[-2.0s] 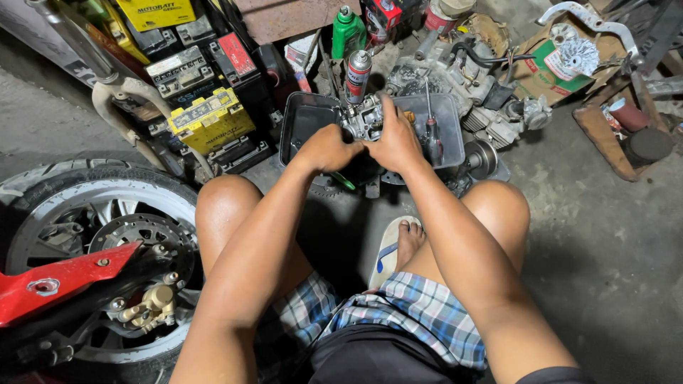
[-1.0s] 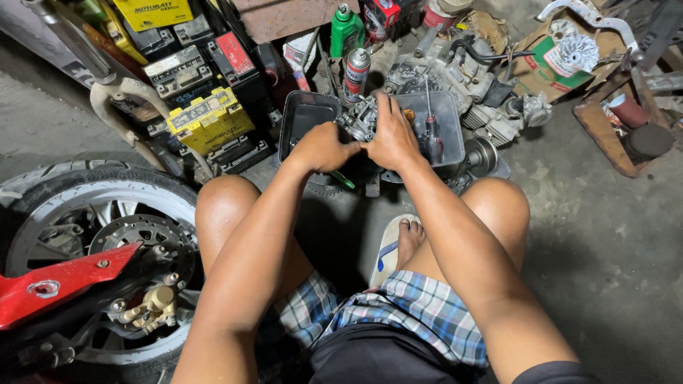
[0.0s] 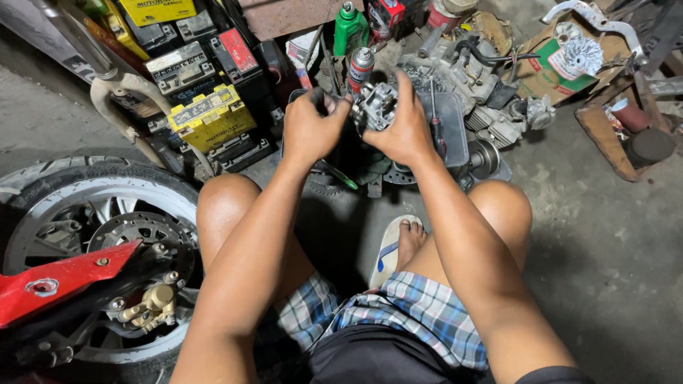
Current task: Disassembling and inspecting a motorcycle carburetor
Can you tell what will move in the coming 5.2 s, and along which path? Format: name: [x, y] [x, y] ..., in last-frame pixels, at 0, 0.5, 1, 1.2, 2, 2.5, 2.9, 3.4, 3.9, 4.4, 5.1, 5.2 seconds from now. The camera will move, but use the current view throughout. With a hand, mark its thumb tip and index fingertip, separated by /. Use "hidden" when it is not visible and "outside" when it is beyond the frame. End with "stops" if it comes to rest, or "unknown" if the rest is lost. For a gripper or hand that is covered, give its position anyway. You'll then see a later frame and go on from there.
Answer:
silver carburetor body: [374, 107] [379, 95] [385, 90] [385, 89] [374, 85] [369, 79] [367, 76] [365, 77] [365, 81] [369, 102] [381, 121] [381, 120]
orange carburetor float: hidden hidden hidden hidden hidden hidden [409, 113] [410, 107] [417, 106] [421, 112] [418, 122] [410, 127]
left hand: [348, 99]/[331, 115] [381, 100]/[346, 92] [381, 91]/[356, 88] [380, 91]/[353, 89] [370, 84]/[355, 83] [371, 77]/[336, 85] [368, 76]/[333, 86] [364, 76]/[330, 87] [358, 82]/[337, 87] [369, 98]/[315, 103] [370, 104]/[350, 101] [367, 103]/[352, 100]
right hand: [368, 132]/[392, 68] [372, 111]/[412, 59] [412, 99]/[408, 71] [414, 97]/[410, 73] [410, 120]/[416, 104] [407, 130]/[408, 120] [404, 121]/[413, 109] [414, 103]/[413, 94] [423, 100]/[420, 96] [427, 100]/[425, 101] [426, 102]/[413, 111] [417, 104]/[402, 111]

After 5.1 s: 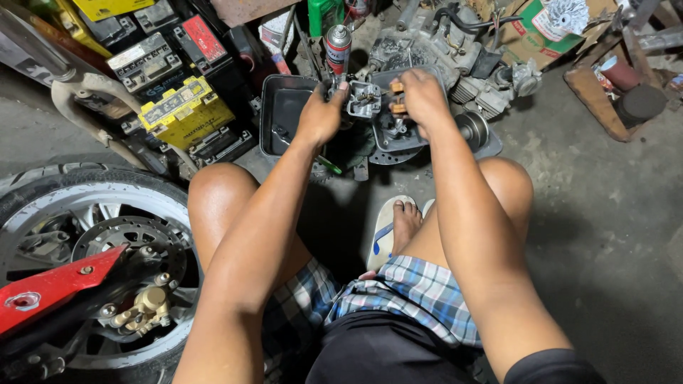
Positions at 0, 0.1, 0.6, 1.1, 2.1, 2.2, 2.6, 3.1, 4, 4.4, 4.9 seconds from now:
silver carburetor body: [360, 99] [359, 98] [354, 106] [354, 105] [356, 118] [355, 119] [354, 114] [353, 105] hidden hidden hidden
orange carburetor float: [397, 97] [390, 103] [381, 102] [378, 98] [384, 106] [384, 108] [380, 107] [377, 105] [391, 84] [379, 74] [375, 63]
left hand: [345, 82]/[327, 81] [342, 81]/[328, 81] [349, 104]/[330, 99] [351, 107]/[329, 94] [344, 110]/[319, 110] [343, 108]/[316, 102] [342, 107]/[334, 101] [347, 110]/[330, 98] [388, 111]/[372, 64] [378, 83]/[373, 64] [372, 71]/[369, 60]
right hand: [403, 75]/[391, 86] [394, 79]/[380, 87] [363, 97]/[364, 96] [366, 95]/[367, 94] [364, 113]/[371, 105] [365, 116]/[371, 106] [366, 117]/[369, 108] [363, 116]/[364, 105] [414, 38]/[384, 66] [424, 29]/[392, 54] [397, 107]/[396, 98]

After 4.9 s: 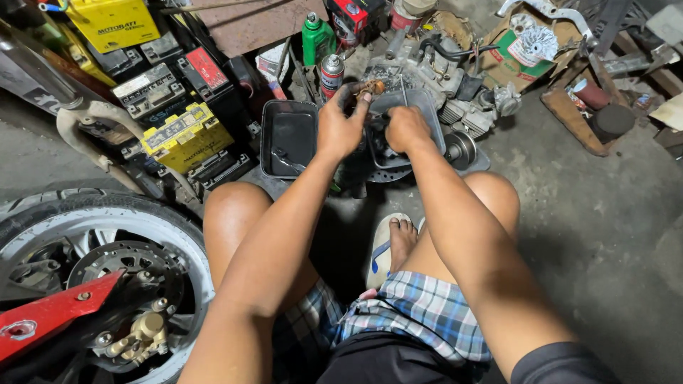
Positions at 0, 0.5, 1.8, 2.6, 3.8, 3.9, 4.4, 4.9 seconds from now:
orange carburetor float: [370, 89] [364, 86] [365, 82] [375, 84] [369, 86] [368, 90] [359, 93] [356, 95]
left hand: [368, 96]/[365, 86] [361, 94]/[358, 85] [353, 85]/[357, 80] [355, 86]/[360, 75] [358, 85]/[355, 75] [362, 87]/[357, 78] [353, 83]/[348, 81] [352, 84]/[347, 83]
right hand: [391, 129]/[388, 121] [383, 138]/[384, 134] [398, 83]/[400, 79] [387, 68]/[389, 68] [376, 78]/[375, 77] [372, 81]/[372, 79] [390, 106]/[396, 102] [380, 131]/[376, 123]

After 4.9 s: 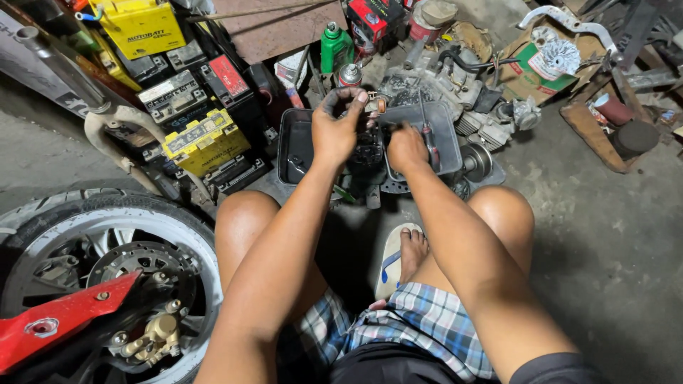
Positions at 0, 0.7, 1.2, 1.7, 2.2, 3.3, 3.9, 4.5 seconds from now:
left hand: [372, 95]/[367, 93] [374, 97]/[368, 95] [369, 100]/[363, 96] [370, 100]/[362, 97] [371, 100]/[364, 97] [361, 98]/[355, 97] [364, 101]/[357, 97] [354, 102]/[347, 98]
right hand: [396, 140]/[392, 132] [395, 135]/[391, 132] [394, 136]/[387, 128] [397, 139]/[389, 132] [398, 136]/[391, 132] [403, 104]/[401, 105] [394, 145]/[393, 134] [398, 138]/[386, 129]

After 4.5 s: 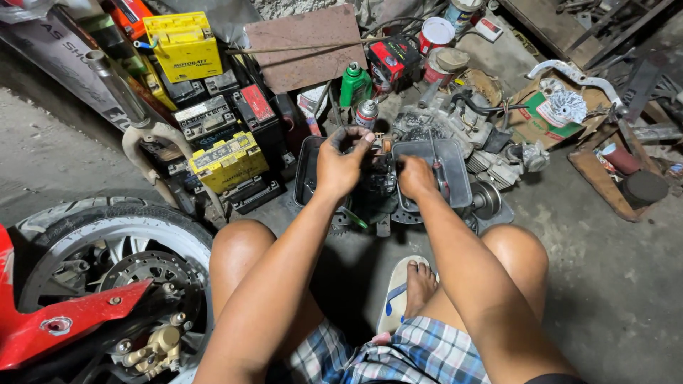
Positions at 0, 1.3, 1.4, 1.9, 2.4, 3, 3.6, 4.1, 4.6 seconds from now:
right hand: [411, 172]/[399, 162] [407, 130]/[411, 120] [412, 121]/[419, 109] [406, 160]/[404, 147] [407, 171]/[398, 160] [415, 169]/[407, 165] stops

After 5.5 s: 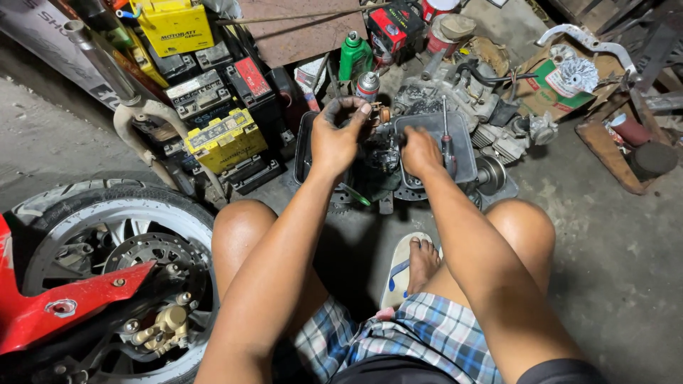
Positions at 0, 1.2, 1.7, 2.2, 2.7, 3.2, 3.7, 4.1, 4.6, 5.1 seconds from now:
silver carburetor float bowl: [421, 169] [421, 169] [420, 159] [422, 137] [412, 141] stops
right hand: [408, 150]/[407, 135] [422, 126]/[420, 117] [422, 161]/[417, 157] [432, 136]/[442, 117] [410, 168]/[409, 163] [412, 170]/[408, 170] [427, 101]/[427, 88] [412, 150]/[414, 143] [420, 175]/[421, 168] [407, 171]/[408, 168]

